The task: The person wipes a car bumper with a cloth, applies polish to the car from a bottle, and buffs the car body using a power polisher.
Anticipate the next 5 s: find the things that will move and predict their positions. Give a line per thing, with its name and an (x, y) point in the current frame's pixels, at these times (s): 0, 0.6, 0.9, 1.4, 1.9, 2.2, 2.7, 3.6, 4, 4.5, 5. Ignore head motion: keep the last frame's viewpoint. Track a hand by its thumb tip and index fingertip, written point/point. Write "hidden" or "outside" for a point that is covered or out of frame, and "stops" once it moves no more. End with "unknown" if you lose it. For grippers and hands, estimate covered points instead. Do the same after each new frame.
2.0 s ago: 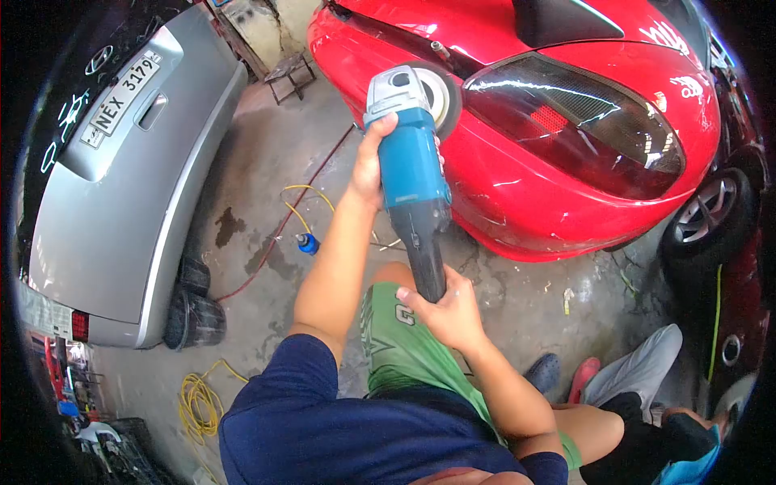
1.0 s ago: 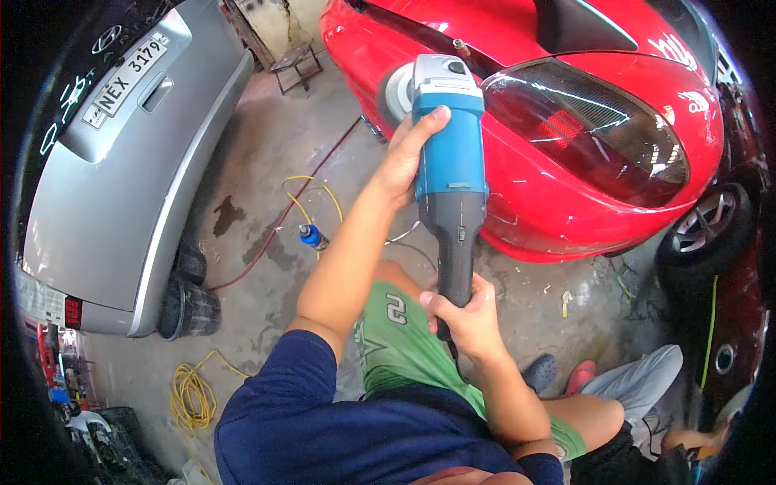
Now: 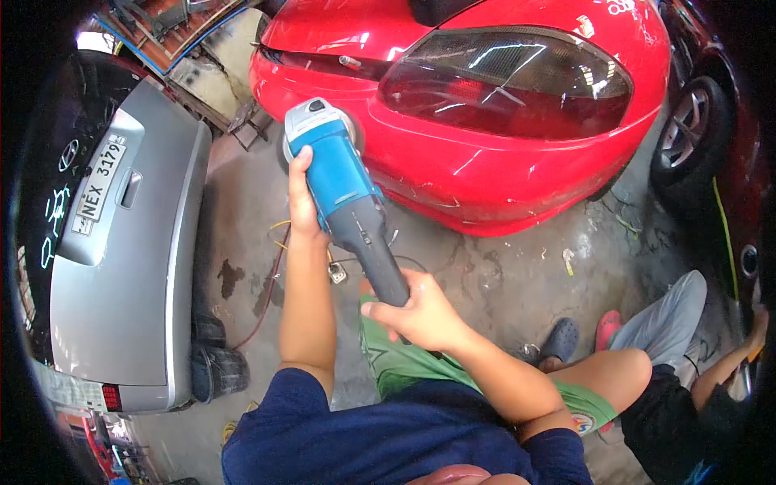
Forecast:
blue power polisher: (338, 179) (339, 139) (335, 141) (321, 150) (335, 204) (361, 243) (454, 269) (471, 267) (536, 265) (452, 262) (477, 267)
left hand: (301, 147)/(345, 140) (303, 89)/(353, 91) (297, 80)/(349, 84) (284, 109)/(332, 106) (299, 182)/(348, 173) (331, 235)/(372, 211) (435, 279)/(442, 230) (473, 277)/(488, 243) (554, 282)/(534, 228) (453, 272)/(478, 236) (483, 280)/(498, 239)
right hand: (364, 309)/(373, 290) (338, 262)/(353, 271) (331, 246)/(341, 264) (328, 269)/(346, 282) (375, 324)/(390, 291) (401, 345)/(414, 323) (439, 366)/(452, 362) (470, 359)/(482, 349) (486, 363)/(493, 363) (461, 355)/(472, 341) (469, 359)/(480, 340)

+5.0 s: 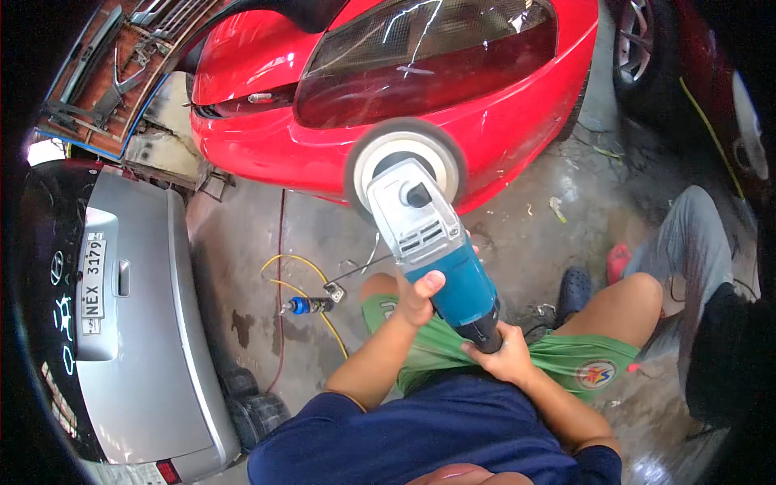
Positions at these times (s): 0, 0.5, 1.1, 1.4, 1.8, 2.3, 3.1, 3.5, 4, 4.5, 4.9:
blue power polisher: (441, 257) (413, 257) (476, 249) (483, 247) (416, 253) (385, 247) (311, 234) (415, 243) (534, 227) (503, 233) (557, 183)
left hand: (438, 276)/(450, 223) (401, 271)/(424, 219) (480, 268)/(474, 219) (488, 267)/(469, 207) (401, 268)/(424, 217) (365, 263)/(395, 212) (267, 242)/(313, 195) (400, 259)/(433, 211) (569, 240)/(539, 191) (533, 245)/(504, 209) (575, 206)/(543, 177)
right hand: (466, 349)/(475, 326) (462, 338)/(471, 324) (475, 347)/(490, 324) (478, 345)/(491, 326) (440, 347)/(456, 315) (422, 344)/(445, 312) (365, 323)/(383, 280) (441, 335)/(460, 312) (517, 315)/(521, 302) (525, 315)/(525, 269) (573, 233)/(580, 168)

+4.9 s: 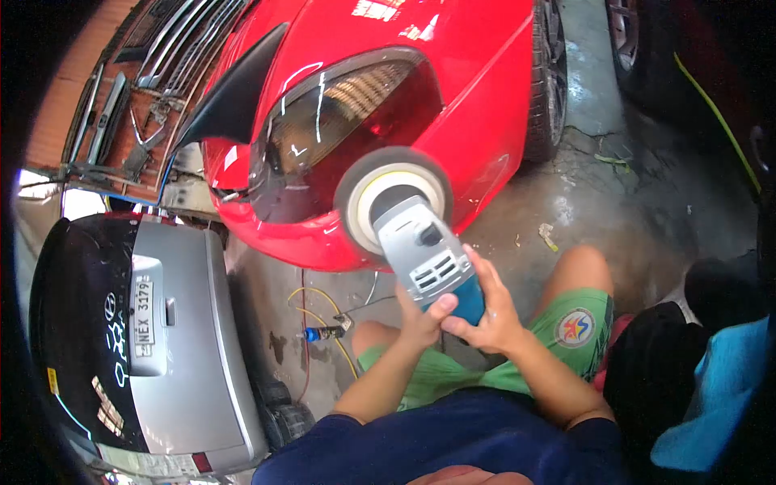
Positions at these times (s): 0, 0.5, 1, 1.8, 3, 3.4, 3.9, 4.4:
blue power polisher: (434, 269) (540, 172) (581, 115) (544, 164) (561, 202) (548, 223) (516, 243) (454, 298)
left hand: (448, 296)/(437, 255) (571, 188)/(523, 155) (615, 103)/(557, 82) (578, 177)/(525, 145) (593, 202)/(546, 175) (573, 227)/(533, 201) (537, 259)/(506, 227) (472, 309)/(442, 284)
right hand: (441, 324)/(469, 247) (551, 218)/(549, 178) (605, 117)/(579, 110) (569, 213)/(556, 159) (582, 211)/(554, 203) (566, 234)/(543, 225) (531, 260)/(496, 249) (472, 307)/(434, 306)

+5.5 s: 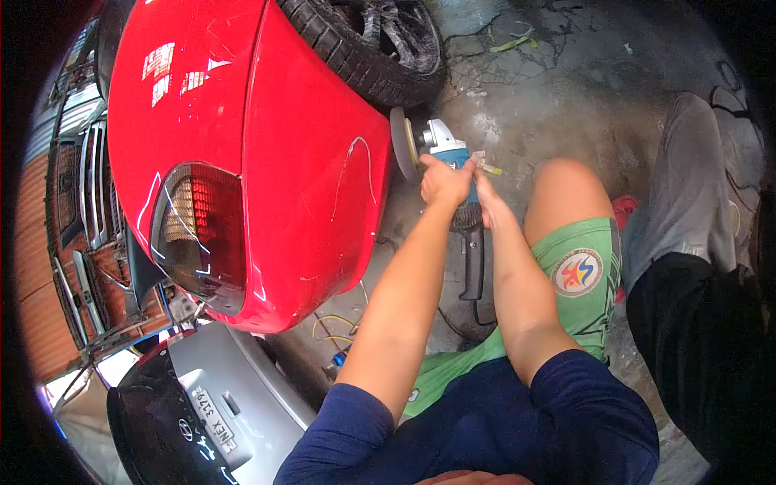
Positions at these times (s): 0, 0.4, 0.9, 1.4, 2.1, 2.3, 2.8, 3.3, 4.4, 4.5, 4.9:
blue power polisher: (453, 164) (439, 196) (411, 289) (399, 313) (434, 183) (425, 200) (418, 270) (410, 303) (403, 314) (398, 318) (365, 332)
left hand: (475, 162)/(428, 164) (460, 202)/(417, 191) (427, 296)/(391, 278) (414, 321)/(382, 308) (455, 199)/(406, 174) (449, 213)/(401, 194) (438, 286)/(399, 271) (429, 317)/(398, 302) (419, 326)/(398, 306) (414, 332)/(396, 312) (364, 340)/(370, 318)
right hand: (474, 159)/(446, 180) (461, 200)/(425, 212) (431, 289)/(398, 298) (417, 313)/(385, 325) (461, 192)/(429, 196) (452, 207)/(438, 205) (440, 288)/(431, 291) (431, 317)/(436, 305) (425, 322)/(419, 294) (422, 329)/(411, 298) (371, 352)/(356, 317)

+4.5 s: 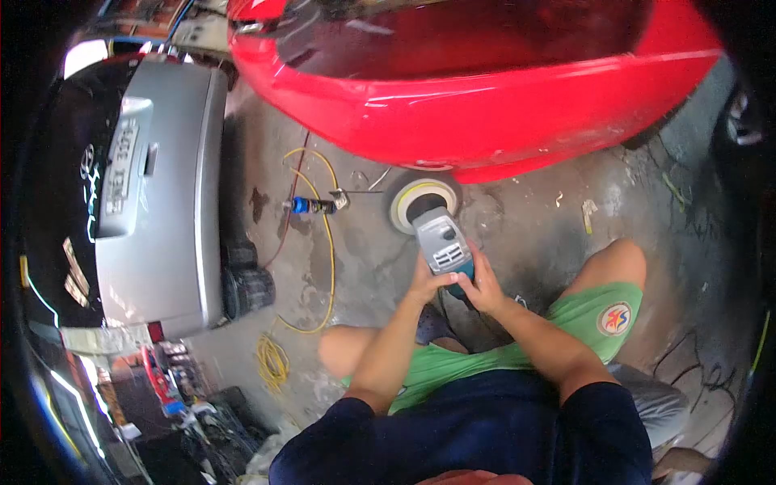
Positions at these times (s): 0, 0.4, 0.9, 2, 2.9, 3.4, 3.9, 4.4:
blue power polisher: (445, 246) (394, 224) (386, 216) (329, 168) (345, 176) (380, 214) (362, 181) (391, 200)
left hand: (456, 276)/(444, 238) (383, 229)/(401, 212) (372, 216)/(403, 203) (313, 168)/(337, 155) (339, 179)/(358, 161) (367, 205)/(391, 197) (346, 178)/(370, 167) (376, 194)/(403, 183)
right hand: (457, 278)/(471, 242) (387, 250)/(408, 205) (381, 247)/(394, 200) (324, 190)/(341, 155) (353, 205)/(340, 166) (382, 249)/(378, 203) (367, 207)/(364, 168) (392, 231)/(391, 191)

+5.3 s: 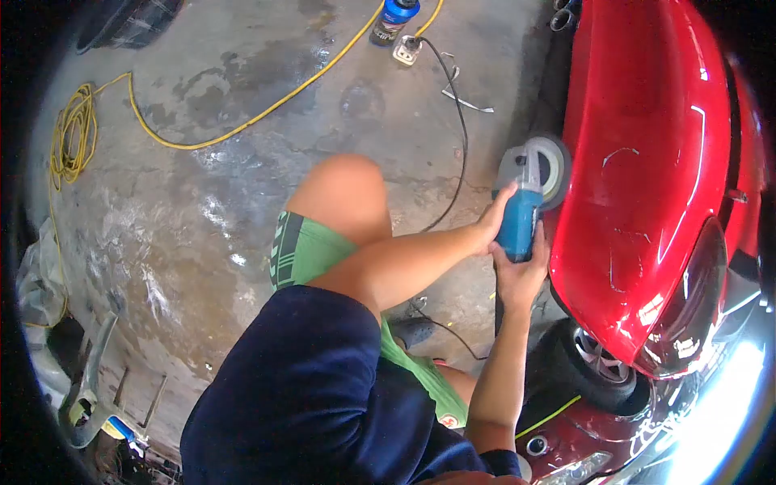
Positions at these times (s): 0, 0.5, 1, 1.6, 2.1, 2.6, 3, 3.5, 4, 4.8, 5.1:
blue power polisher: (521, 216) (502, 267) (515, 202) (507, 237) (520, 161) (509, 270) (509, 277) (515, 281) (521, 210) (510, 293) (511, 297)
left hand: (511, 180)/(534, 207) (503, 237)/(516, 264) (517, 182)/(511, 188) (516, 221)/(505, 219) (537, 145)/(521, 147) (514, 256)/(512, 255) (516, 267)/(510, 257) (529, 291)/(503, 262) (540, 208)/(512, 180) (526, 305)/(509, 269) (519, 305)/(506, 270)
right hand: (496, 247)/(543, 223) (478, 294)/(522, 276) (491, 229)/(533, 209) (484, 262)/(525, 241) (499, 189)/(542, 172) (487, 299)/(525, 275) (484, 308)/(526, 286) (487, 316)/(529, 300) (495, 250)/(544, 234) (483, 317)/(523, 302) (485, 314)/(526, 304)

